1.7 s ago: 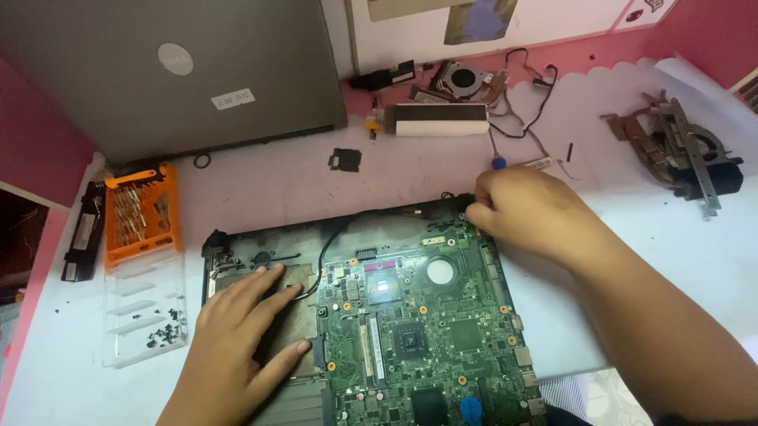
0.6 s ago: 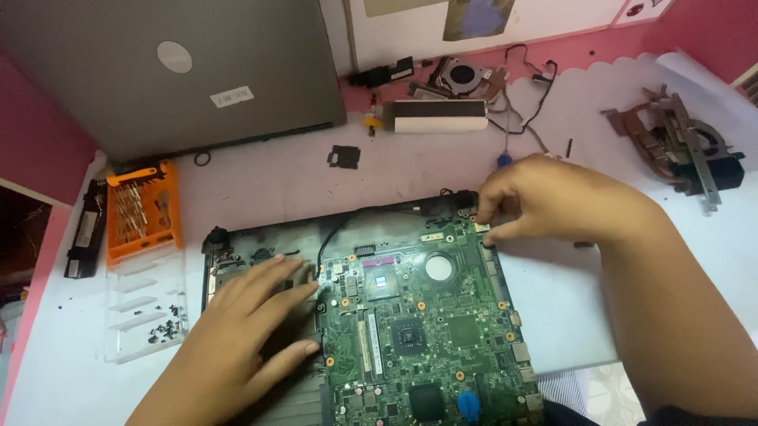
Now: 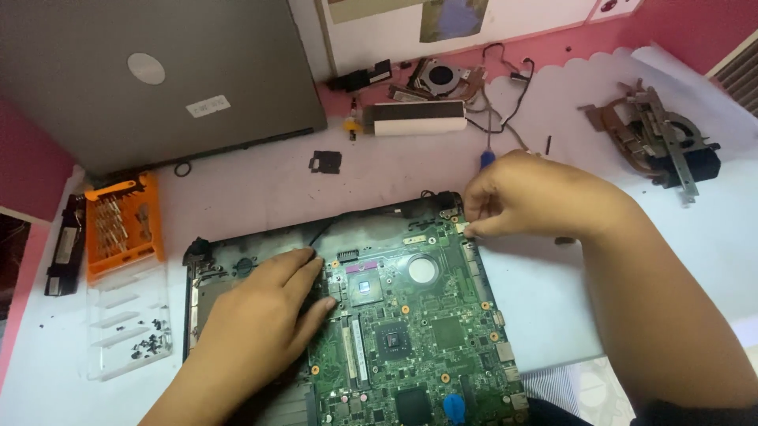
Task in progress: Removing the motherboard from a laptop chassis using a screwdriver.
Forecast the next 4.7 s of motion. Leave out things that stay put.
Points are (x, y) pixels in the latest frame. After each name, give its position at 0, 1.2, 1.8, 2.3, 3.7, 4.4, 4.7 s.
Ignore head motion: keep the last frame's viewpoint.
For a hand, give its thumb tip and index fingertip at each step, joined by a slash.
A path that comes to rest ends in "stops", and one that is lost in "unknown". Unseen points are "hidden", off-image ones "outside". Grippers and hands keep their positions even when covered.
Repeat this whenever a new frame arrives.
green laptop motherboard: (410, 330) (404, 330) (421, 315) (472, 244) (322, 176) (350, 242) (351, 252)
left hand: (329, 303)/(318, 262) (321, 276)/(305, 262) (265, 372)/(265, 311) (245, 396)/(246, 334) (237, 250)/(236, 244) (250, 261)/(267, 244) (254, 266)/(266, 262)
right hand: (475, 231)/(484, 233) (442, 232)/(456, 232) (450, 192)/(451, 194) (530, 99)/(517, 105) (466, 155)/(484, 210) (485, 309)/(488, 318) (460, 302)/(490, 300)

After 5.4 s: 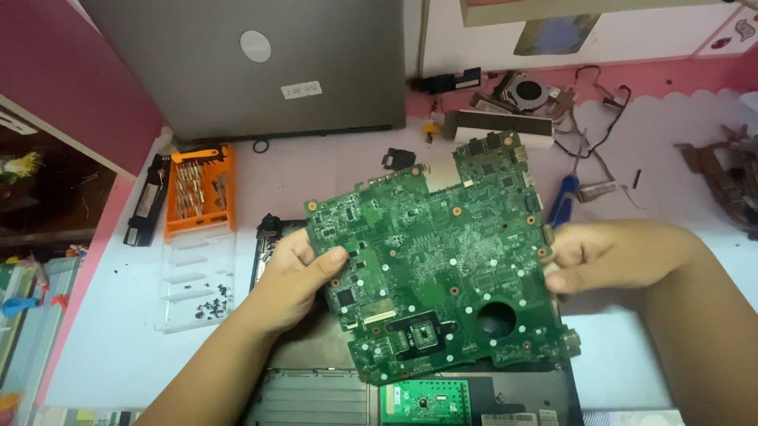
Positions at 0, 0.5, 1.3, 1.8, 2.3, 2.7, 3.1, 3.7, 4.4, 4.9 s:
left hand: (344, 251)/(342, 259) (353, 251)/(356, 257) (343, 251)/(347, 247) (338, 243)/(351, 239) (336, 241)/(350, 238) (334, 238)/(346, 235) (339, 240)/(349, 227) (343, 246)/(349, 236) (328, 237)/(346, 232) (310, 230)/(326, 234)
right hand: (552, 284)/(590, 266) (525, 264)/(560, 254) (535, 263)/(522, 263) (535, 244)/(547, 254) (530, 240)/(551, 282) (532, 243)/(500, 238) (537, 245)/(483, 211) (516, 245)/(495, 233) (499, 227)/(541, 232) (500, 229)/(541, 239)

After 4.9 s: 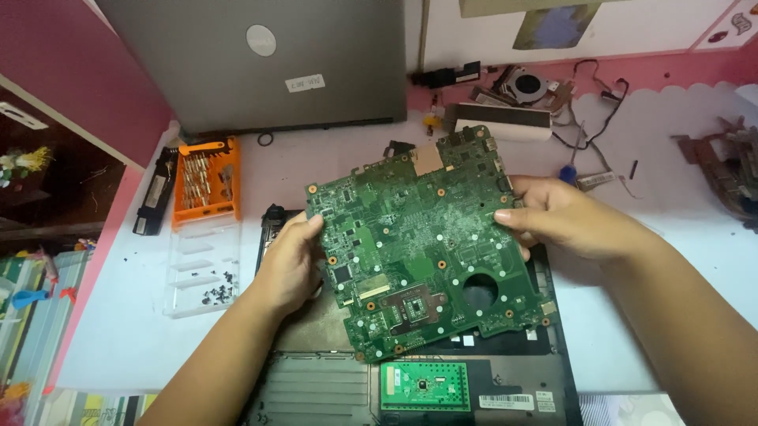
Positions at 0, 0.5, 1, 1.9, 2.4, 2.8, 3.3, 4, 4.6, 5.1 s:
green laptop motherboard: (425, 246) (425, 250) (435, 262) (438, 280) (438, 281) (438, 280) (437, 280) (434, 281) (433, 281) (441, 274)
left hand: (313, 219)/(328, 224) (310, 221)/(306, 241) (321, 218)/(333, 247) (329, 225)/(319, 241) (327, 227)/(353, 226) (327, 222)/(330, 209) (325, 209)/(354, 212) (319, 208)/(322, 208) (319, 209)/(326, 208) (325, 208)/(346, 213)
right hand: (498, 217)/(538, 227) (503, 235)/(479, 201) (512, 237)/(515, 238) (540, 216)/(534, 225) (544, 210)/(519, 222) (543, 199)/(523, 209) (525, 205)/(487, 200) (534, 197)/(480, 183) (530, 200)/(490, 171) (506, 212)/(488, 189)

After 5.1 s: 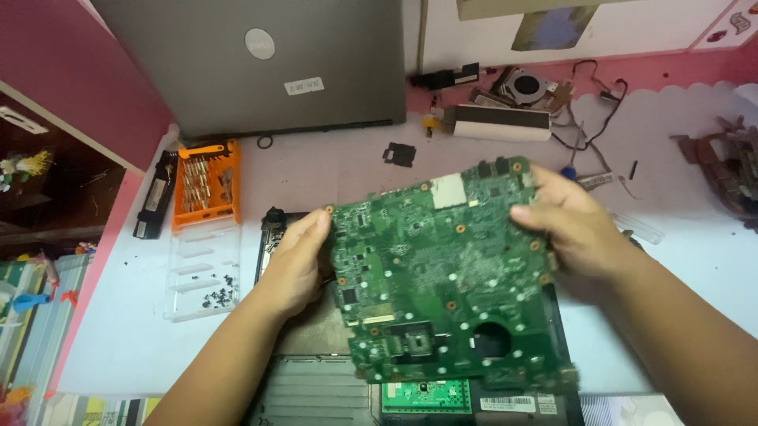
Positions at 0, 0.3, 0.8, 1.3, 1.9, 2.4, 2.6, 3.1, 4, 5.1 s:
green laptop motherboard: (442, 277) (455, 237) (460, 222) (459, 223) (460, 225) (464, 225) (468, 220) (466, 217) stops
left hand: (326, 212)/(347, 215) (338, 222)/(365, 245) (361, 238)/(359, 261) (366, 238)/(361, 261) (367, 238)/(364, 258) (372, 235)/(364, 259) (378, 225)/(370, 256) (377, 230)/(377, 247) (377, 234)/(363, 249) (378, 233)/(364, 247)
right hand: (507, 214)/(488, 191) (544, 170)/(558, 172) (567, 136)/(540, 131) (550, 139)/(528, 142) (537, 151)/(526, 144) (537, 152)/(526, 143) (541, 151)/(532, 141) (540, 146)/(533, 140) (531, 152)/(522, 147) (532, 156)/(525, 143)

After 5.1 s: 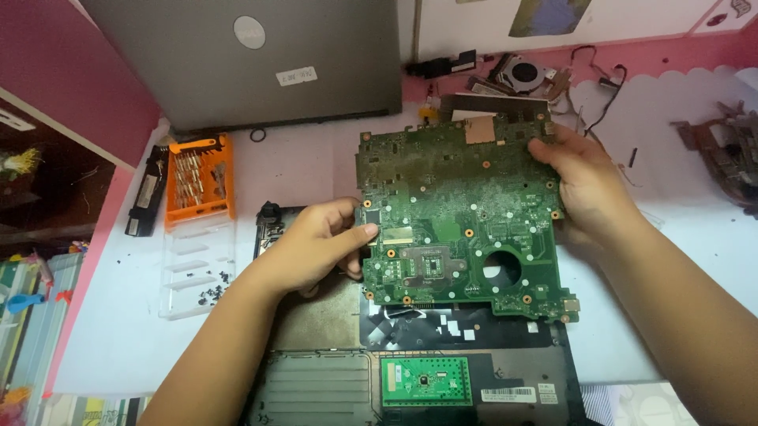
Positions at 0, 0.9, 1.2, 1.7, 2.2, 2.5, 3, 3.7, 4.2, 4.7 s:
green laptop motherboard: (459, 211) (452, 217) (453, 218) (453, 219) (456, 215) (456, 215) (456, 214) (455, 213) (428, 161) (434, 161)
left hand: (375, 227)/(360, 241) (391, 238)/(373, 241) (387, 228)/(372, 243) (389, 244)/(371, 247) (358, 225)/(354, 237) (359, 226)/(354, 241) (363, 221)/(352, 237) (365, 233)/(362, 231) (356, 212)/(359, 191) (360, 222)/(364, 190)
right hand: (531, 146)/(524, 133) (524, 150)/(518, 126) (525, 149)/(519, 125) (526, 150)/(515, 128) (524, 149)/(514, 131) (524, 149)/(514, 134) (527, 149)/(518, 136) (532, 148)/(521, 129) (560, 160)/(513, 104) (547, 178)/(533, 97)

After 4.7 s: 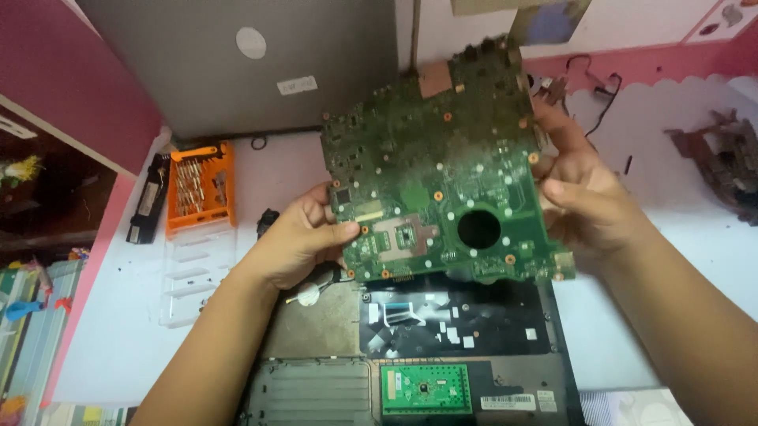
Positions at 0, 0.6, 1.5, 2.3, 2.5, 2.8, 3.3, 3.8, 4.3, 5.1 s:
green laptop motherboard: (434, 170) (432, 174) (394, 175) (402, 187) (403, 186) (400, 187) (402, 190) (402, 190) (400, 195) (409, 195)
left hand: (361, 230)/(364, 199) (350, 229)/(361, 201) (291, 169)/(330, 161) (276, 181)/(298, 180) (287, 203)/(274, 165) (285, 195)/(274, 166) (270, 184)/(287, 219) (270, 195)/(288, 210) (246, 191)/(281, 221) (278, 205)/(306, 231)
right hand: (543, 188)/(529, 108) (531, 160)/(525, 109) (485, 194)/(511, 214) (485, 212)/(447, 199) (486, 211)/(446, 190) (487, 208)/(492, 234) (485, 207)/(460, 210) (491, 209)/(458, 221) (483, 206)/(446, 214) (494, 208)/(507, 193)

